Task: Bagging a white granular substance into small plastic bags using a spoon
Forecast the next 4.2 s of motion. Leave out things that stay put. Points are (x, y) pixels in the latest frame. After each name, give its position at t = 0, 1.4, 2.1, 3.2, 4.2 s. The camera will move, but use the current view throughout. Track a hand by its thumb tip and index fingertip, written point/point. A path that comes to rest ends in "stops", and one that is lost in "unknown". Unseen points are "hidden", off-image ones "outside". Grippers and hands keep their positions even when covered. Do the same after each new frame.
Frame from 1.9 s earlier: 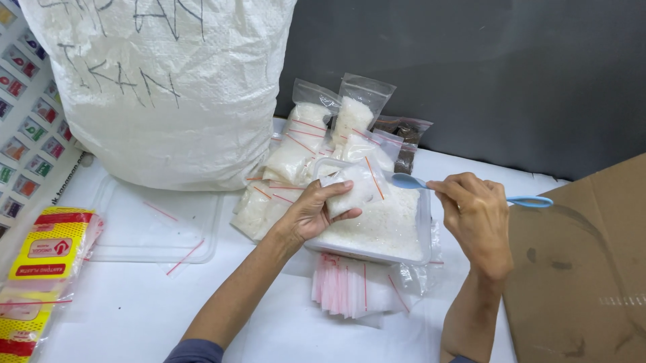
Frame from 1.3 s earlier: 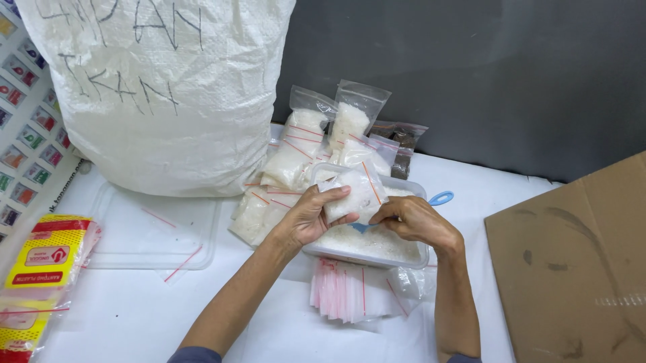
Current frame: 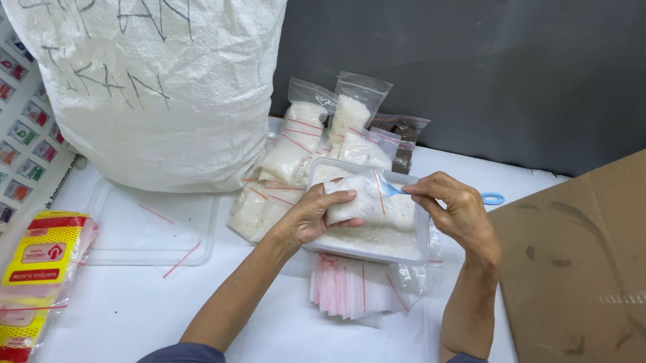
blue plastic spoon: (440, 195) (474, 202) (421, 196) (450, 193) (458, 195)
right hand: (414, 195)/(406, 191) (440, 197)/(430, 195) (394, 203)/(388, 200) (429, 193)/(421, 186) (429, 192)/(416, 197)

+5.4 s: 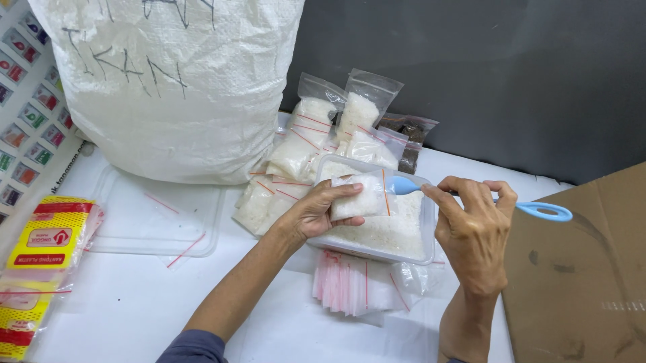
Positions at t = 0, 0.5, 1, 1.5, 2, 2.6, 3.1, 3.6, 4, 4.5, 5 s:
blue plastic spoon: (476, 200) (476, 203) (480, 210) (488, 206) (409, 208) (420, 209) stops
small zip bag of white granules: (360, 196) (360, 195) (360, 197) (358, 192) (358, 190) (372, 194) (376, 197) (369, 197) stops
left hand: (361, 187)/(367, 184) (361, 187)/(366, 183) (361, 190)/(365, 183) (357, 184)/(363, 176) (358, 184)/(363, 172) (361, 186)/(369, 181) (377, 213)/(380, 194) (376, 204)/(376, 186) (373, 191)/(376, 182) (371, 190)/(374, 183) (368, 187)/(371, 181)
right hand: (448, 192)/(423, 191) (448, 195)/(422, 194) (455, 202)/(425, 201) (461, 194)/(440, 195) (402, 201)/(399, 196) (400, 184)/(402, 184) (402, 181)/(402, 183) (386, 191)/(384, 189) (383, 192)/(381, 187) (378, 192)/(380, 195) (382, 189)/(379, 183)

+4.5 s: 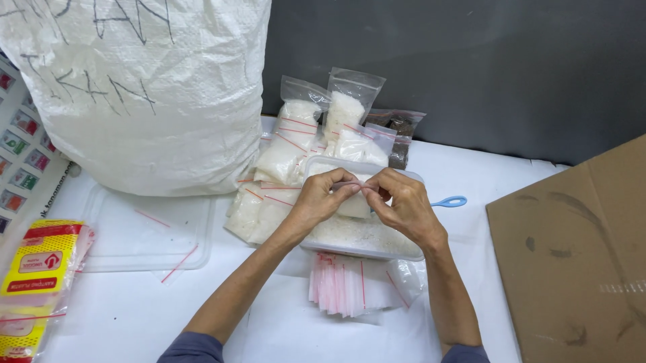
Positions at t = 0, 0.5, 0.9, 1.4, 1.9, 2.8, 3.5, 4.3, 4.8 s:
right hand: (364, 190)/(366, 193) (367, 186)/(364, 181) (360, 185)/(359, 184) (360, 181)/(356, 181) (362, 181)/(362, 183) (360, 181)/(359, 183) (360, 179)/(357, 184) (362, 176)/(360, 176) (359, 180)/(358, 187)

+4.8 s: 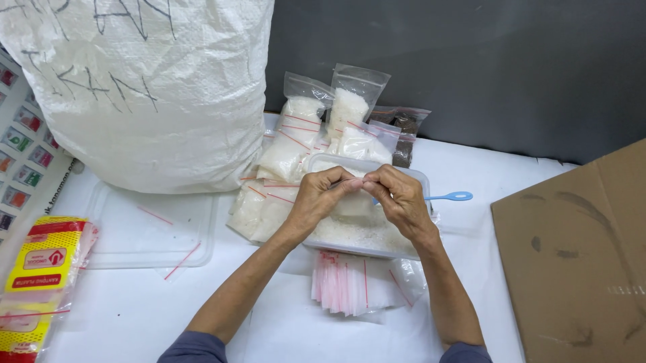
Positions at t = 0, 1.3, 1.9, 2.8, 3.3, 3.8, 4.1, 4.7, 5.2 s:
small zip bag of white granules: (354, 200) (354, 205) (371, 174) (359, 177) (370, 166) (366, 171) (365, 173) (371, 171) (357, 185)
left hand: (360, 181)/(361, 185) (356, 177)/(357, 189) (350, 172)/(351, 153) (347, 153)/(367, 140) (355, 138)/(363, 146) (353, 145)/(353, 146) (359, 151)/(359, 149) (356, 154)/(359, 157) (363, 162)/(365, 168)
right hand: (363, 178)/(362, 185) (364, 181)/(362, 189) (387, 167)/(381, 177) (376, 174)/(382, 143) (384, 165)/(389, 143) (380, 170)/(379, 149) (369, 182)/(381, 141) (372, 173)/(374, 162) (372, 172)/(372, 171)

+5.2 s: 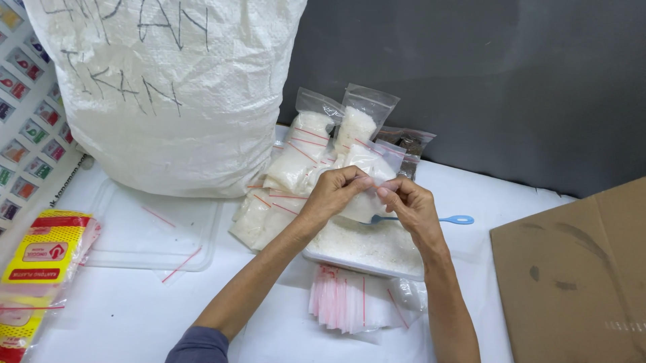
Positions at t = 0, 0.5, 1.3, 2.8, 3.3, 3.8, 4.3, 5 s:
small zip bag of white granules: (363, 201) (366, 196) (366, 206) (373, 216) (379, 205) (374, 198) (369, 200) (367, 192)
left hand: (371, 178)/(373, 184) (366, 178)/(368, 175) (372, 192)/(371, 192) (380, 226)/(378, 215) (379, 213)/(377, 204) (378, 206)/(376, 194) (383, 200)/(379, 196) (373, 172)/(377, 172)
right hand: (378, 189)/(378, 188) (384, 187)/(381, 182) (376, 193)/(377, 199) (382, 189)/(380, 188) (409, 174)/(395, 173) (398, 180)/(392, 186) (403, 181)/(394, 179) (368, 205)/(386, 159)

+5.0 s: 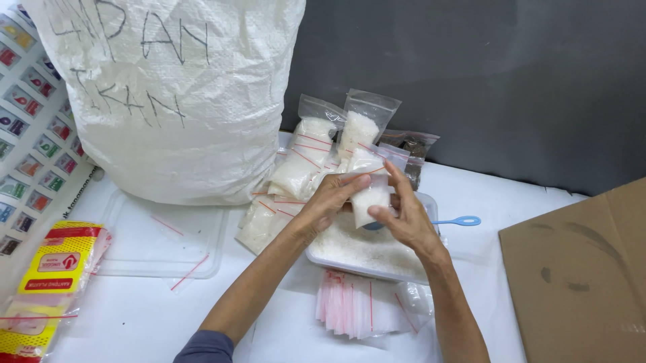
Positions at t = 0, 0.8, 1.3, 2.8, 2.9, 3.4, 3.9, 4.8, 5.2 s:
small zip bag of white granules: (369, 196) (382, 188) (384, 191) (381, 196) (379, 196) (375, 194) (373, 188) stops
left hand: (375, 175)/(379, 175) (367, 183)/(372, 184) (370, 187)/(368, 187) (361, 183)/(359, 188) (359, 182)/(358, 187) (360, 177)/(360, 184) (357, 171)/(356, 178) (375, 193)/(370, 180) (375, 179)/(372, 171)
right hand: (371, 209)/(388, 162) (389, 192)/(404, 157) (391, 195)/(399, 161) (394, 191)/(393, 171) (391, 191)/(392, 171) (392, 191)/(387, 170) (389, 195)/(396, 162) (394, 188)/(403, 159) (385, 199)/(396, 161)

